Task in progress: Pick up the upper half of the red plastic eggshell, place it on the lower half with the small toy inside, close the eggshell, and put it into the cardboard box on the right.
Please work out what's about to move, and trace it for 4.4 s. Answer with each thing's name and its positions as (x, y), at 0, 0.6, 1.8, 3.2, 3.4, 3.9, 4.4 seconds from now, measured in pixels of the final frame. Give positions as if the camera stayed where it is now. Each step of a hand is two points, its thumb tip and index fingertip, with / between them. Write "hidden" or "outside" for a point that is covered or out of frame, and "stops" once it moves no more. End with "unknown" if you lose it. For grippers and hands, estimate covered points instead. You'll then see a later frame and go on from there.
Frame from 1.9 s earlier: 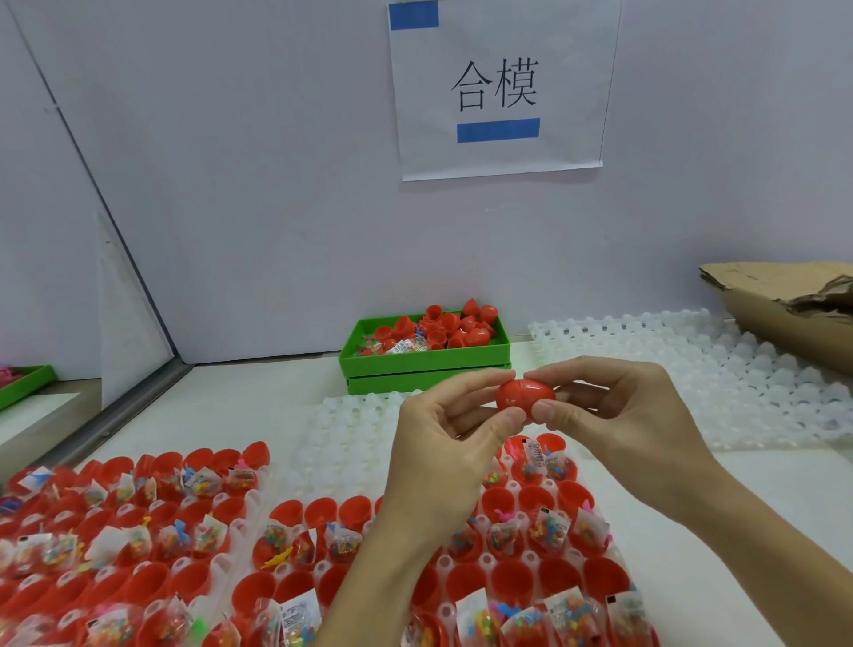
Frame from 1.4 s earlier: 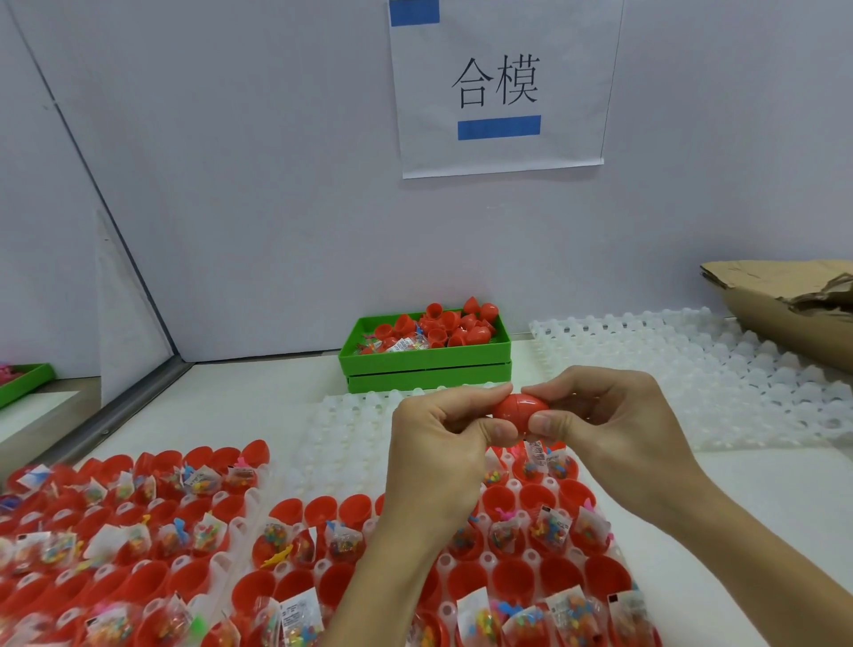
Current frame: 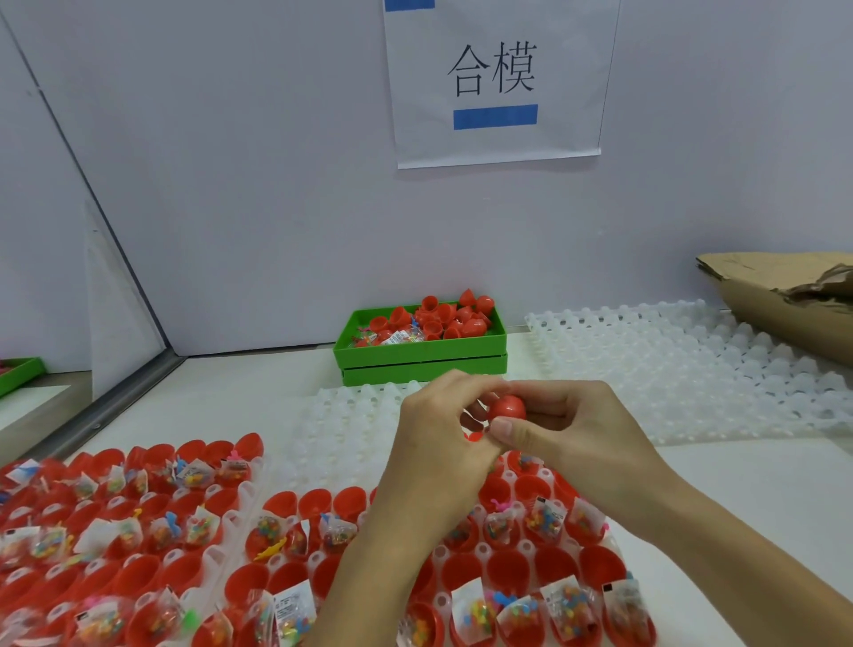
red plastic toy egg: (507, 411) (514, 398) (512, 393) (502, 398) (509, 392) (490, 393) (503, 390)
left hand: (512, 421)/(523, 381) (524, 408)/(530, 383) (486, 387)/(524, 397) (515, 410)/(507, 370) (509, 392)/(496, 362) (517, 401)/(497, 363) (517, 404)/(513, 359)
right hand: (493, 427)/(480, 392) (515, 395)/(482, 387) (504, 423)/(500, 352) (519, 392)/(510, 369) (523, 389)/(514, 369) (505, 396)/(498, 374) (500, 394)/(496, 368)

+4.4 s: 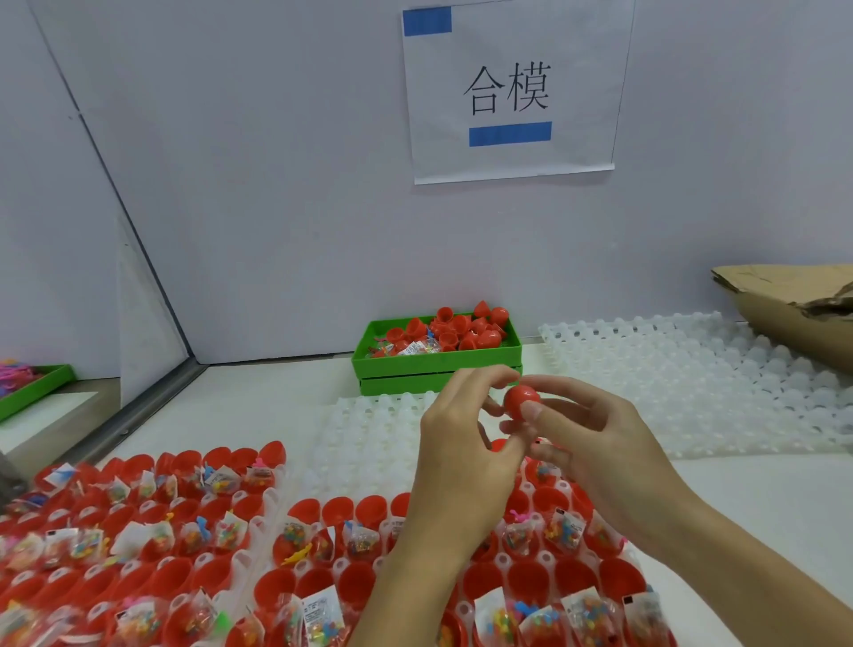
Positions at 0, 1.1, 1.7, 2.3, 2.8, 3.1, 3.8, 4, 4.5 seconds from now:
red plastic toy egg: hidden hidden (473, 464) (473, 464) (473, 464) (473, 464) (469, 464) (467, 452) (456, 407)
left hand: (535, 416)/(531, 372) (495, 393)/(508, 378) (446, 442)/(452, 447) (470, 473)/(471, 459) (455, 459)/(469, 458) (439, 447)/(458, 450) (420, 433)/(427, 406) (420, 434)/(427, 407) (488, 421)/(459, 402)
right hand: (519, 407)/(514, 381) (744, 286)/(711, 287) (600, 412)/(571, 404) (600, 412)/(571, 407) (601, 414)/(570, 408) (590, 397)/(565, 390) (457, 449)/(456, 439) (461, 436)/(457, 436) (482, 397)/(482, 397)

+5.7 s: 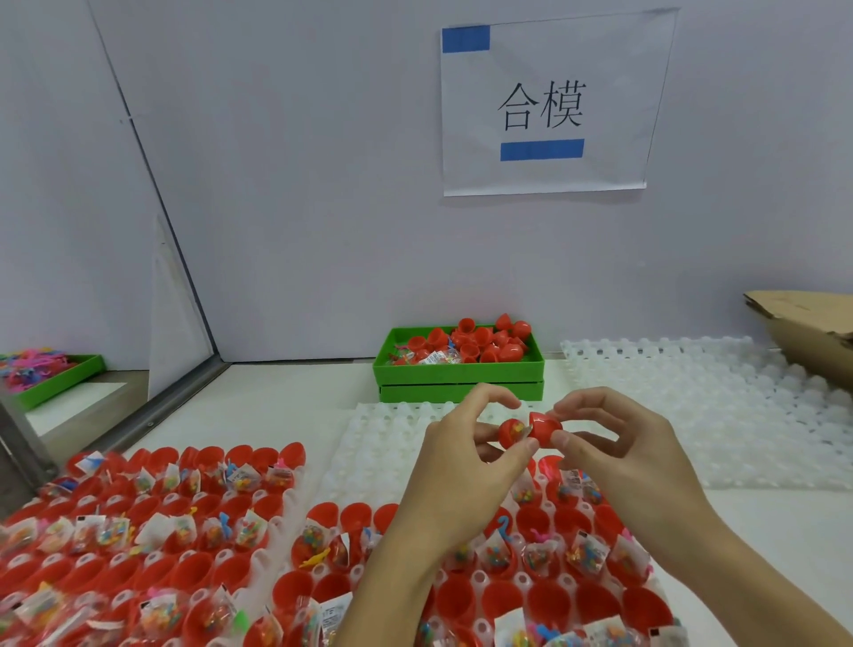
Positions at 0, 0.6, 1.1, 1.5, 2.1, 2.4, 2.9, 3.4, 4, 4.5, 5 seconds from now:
left hand: (538, 435)/(529, 407) (526, 421)/(524, 417) (523, 417)/(525, 411) (539, 438)/(533, 421) (526, 433)/(539, 427) (528, 427)/(524, 414) (528, 426)/(537, 421) (548, 438)/(541, 407) (554, 437)/(541, 394) (542, 441)/(540, 391) (546, 441)/(557, 395)

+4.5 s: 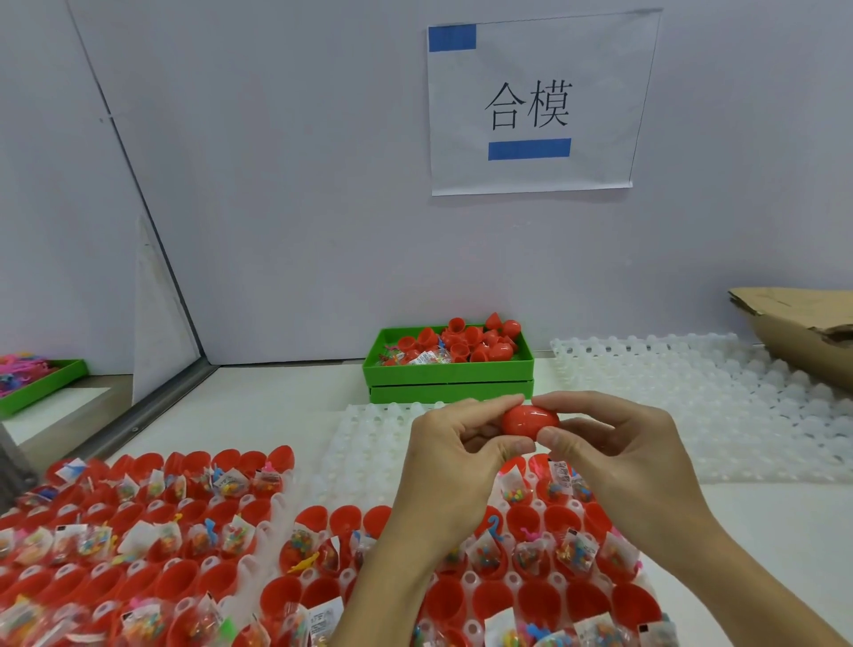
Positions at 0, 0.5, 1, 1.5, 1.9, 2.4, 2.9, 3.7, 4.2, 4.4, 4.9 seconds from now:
red plastic toy egg: (529, 423) (535, 429) (531, 437) (535, 430) (536, 430) (529, 433) (537, 437) (530, 441) (545, 421) (548, 423) (552, 424)
left hand: (532, 440)/(529, 389) (535, 440)/(546, 393) (514, 439)/(536, 412) (533, 439)/(564, 428) (534, 443)/(552, 410) (513, 441)/(547, 423) (525, 445)/(545, 439) (539, 444)/(539, 434) (570, 428)/(569, 406) (567, 428)/(574, 403) (531, 412)/(555, 429)
right hand: (535, 437)/(531, 402) (541, 437)/(537, 415) (534, 445)/(529, 431) (541, 435)/(537, 418) (541, 440)/(543, 420) (533, 444)/(534, 425) (541, 443)/(536, 431) (510, 443)/(511, 451) (549, 419)/(520, 402) (553, 419)/(524, 401) (531, 457)/(530, 394)

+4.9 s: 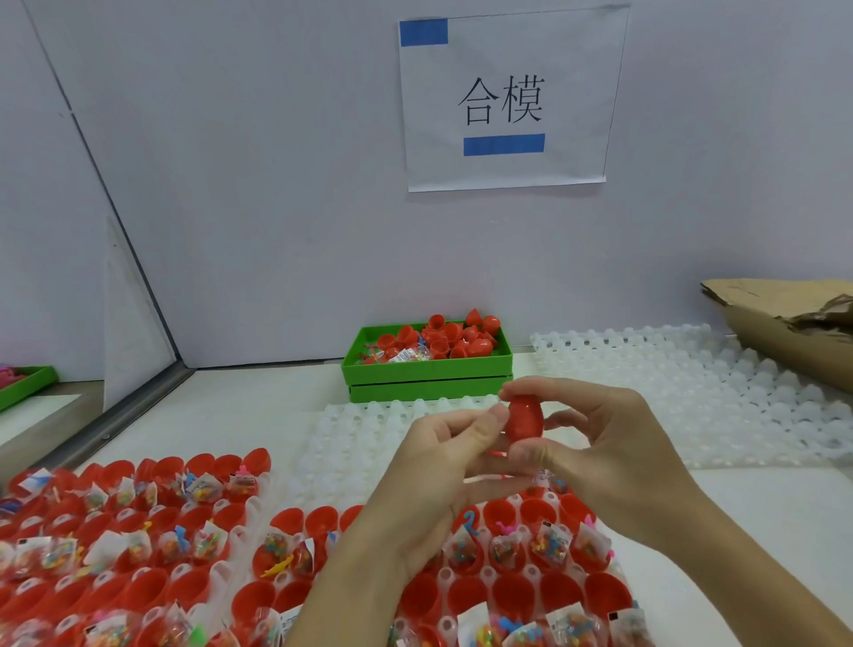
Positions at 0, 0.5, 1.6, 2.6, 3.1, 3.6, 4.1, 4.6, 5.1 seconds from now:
red plastic toy egg: (524, 418) (525, 417) (518, 432) (518, 427) (521, 424) (517, 429) (494, 412) (503, 412) (513, 412)
left hand: (503, 407)/(528, 423) (508, 411)/(539, 427) (506, 443)/(547, 395) (507, 447)/(538, 416) (531, 452)/(535, 373) (503, 408)/(537, 442) (497, 398)/(502, 408) (519, 426)/(505, 399) (522, 426)/(522, 393)
right hand: (503, 452)/(502, 388) (503, 447)/(497, 377) (517, 418)/(483, 416) (521, 397)/(484, 432) (533, 401)/(487, 422) (508, 451)/(492, 415) (492, 449)/(502, 352) (507, 414)/(504, 390) (503, 412)/(488, 397)

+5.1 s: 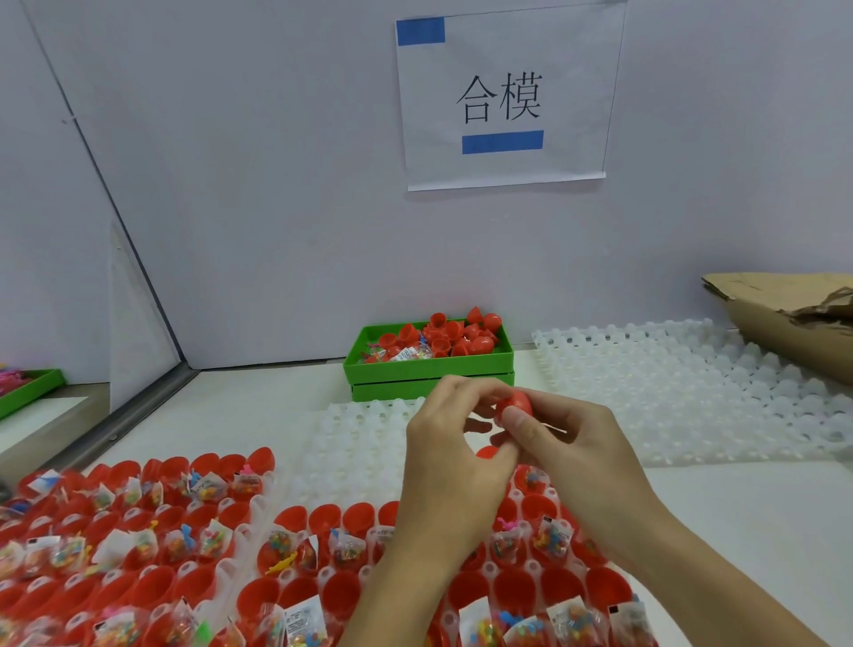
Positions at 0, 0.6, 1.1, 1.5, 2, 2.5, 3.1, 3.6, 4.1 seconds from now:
red plastic toy egg: (513, 408) (484, 407) (487, 414) (524, 357) (725, 275) hidden hidden hidden hidden
red plastic toy egg: hidden hidden hidden hidden hidden hidden (492, 469) (493, 469) (468, 411)
left hand: (522, 423)/(521, 390) (517, 421)/(496, 386) (503, 430)/(492, 383) (525, 410)/(478, 336) (525, 406)/(500, 355) (502, 411)/(510, 386) (435, 429)/(443, 426) (441, 428)/(450, 428) (495, 429)/(466, 398)
right hand: (503, 409)/(488, 394) (500, 421)/(493, 397) (481, 428)/(479, 411) (528, 352)/(517, 353) (747, 270)/(708, 279) (726, 298)/(703, 288) (491, 432)/(475, 433) (485, 438)/(484, 444) (482, 396)/(487, 412)

